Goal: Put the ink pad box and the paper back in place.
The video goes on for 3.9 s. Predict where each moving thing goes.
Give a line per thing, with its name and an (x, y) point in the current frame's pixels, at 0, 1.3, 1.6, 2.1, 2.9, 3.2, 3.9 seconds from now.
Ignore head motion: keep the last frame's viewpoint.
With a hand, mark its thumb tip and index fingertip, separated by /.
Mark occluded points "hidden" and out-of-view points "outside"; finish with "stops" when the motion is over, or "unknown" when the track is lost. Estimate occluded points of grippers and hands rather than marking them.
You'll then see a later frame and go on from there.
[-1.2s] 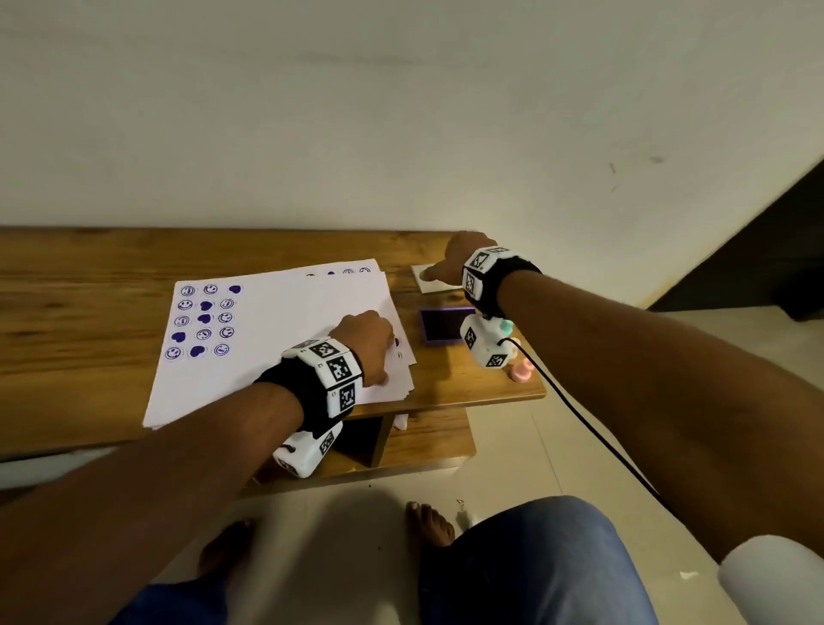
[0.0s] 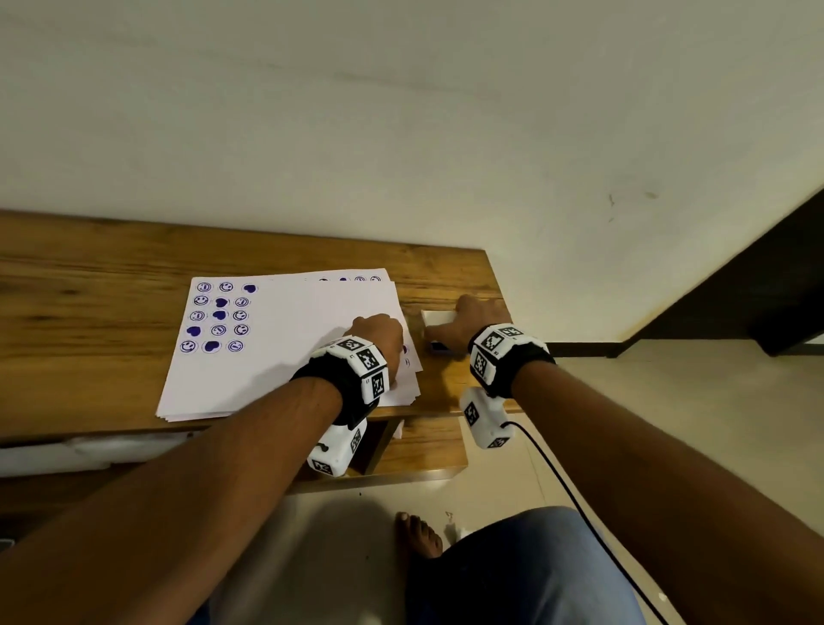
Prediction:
white ink pad lid: (440, 321) (435, 336) (443, 342) (449, 342) (446, 338) (448, 339) (458, 343)
left hand: (397, 386)/(394, 352) (399, 382)/(395, 342) (399, 365)/(392, 334) (443, 366)/(436, 329) (440, 361)/(432, 325) (438, 360)/(435, 325) (431, 329)/(427, 298)
right hand: (421, 326)/(458, 319) (411, 346)/(450, 325) (437, 333)/(463, 313) (468, 357)/(463, 327) (470, 338)/(468, 327) (467, 341)/(472, 327) (472, 329)/(471, 299)

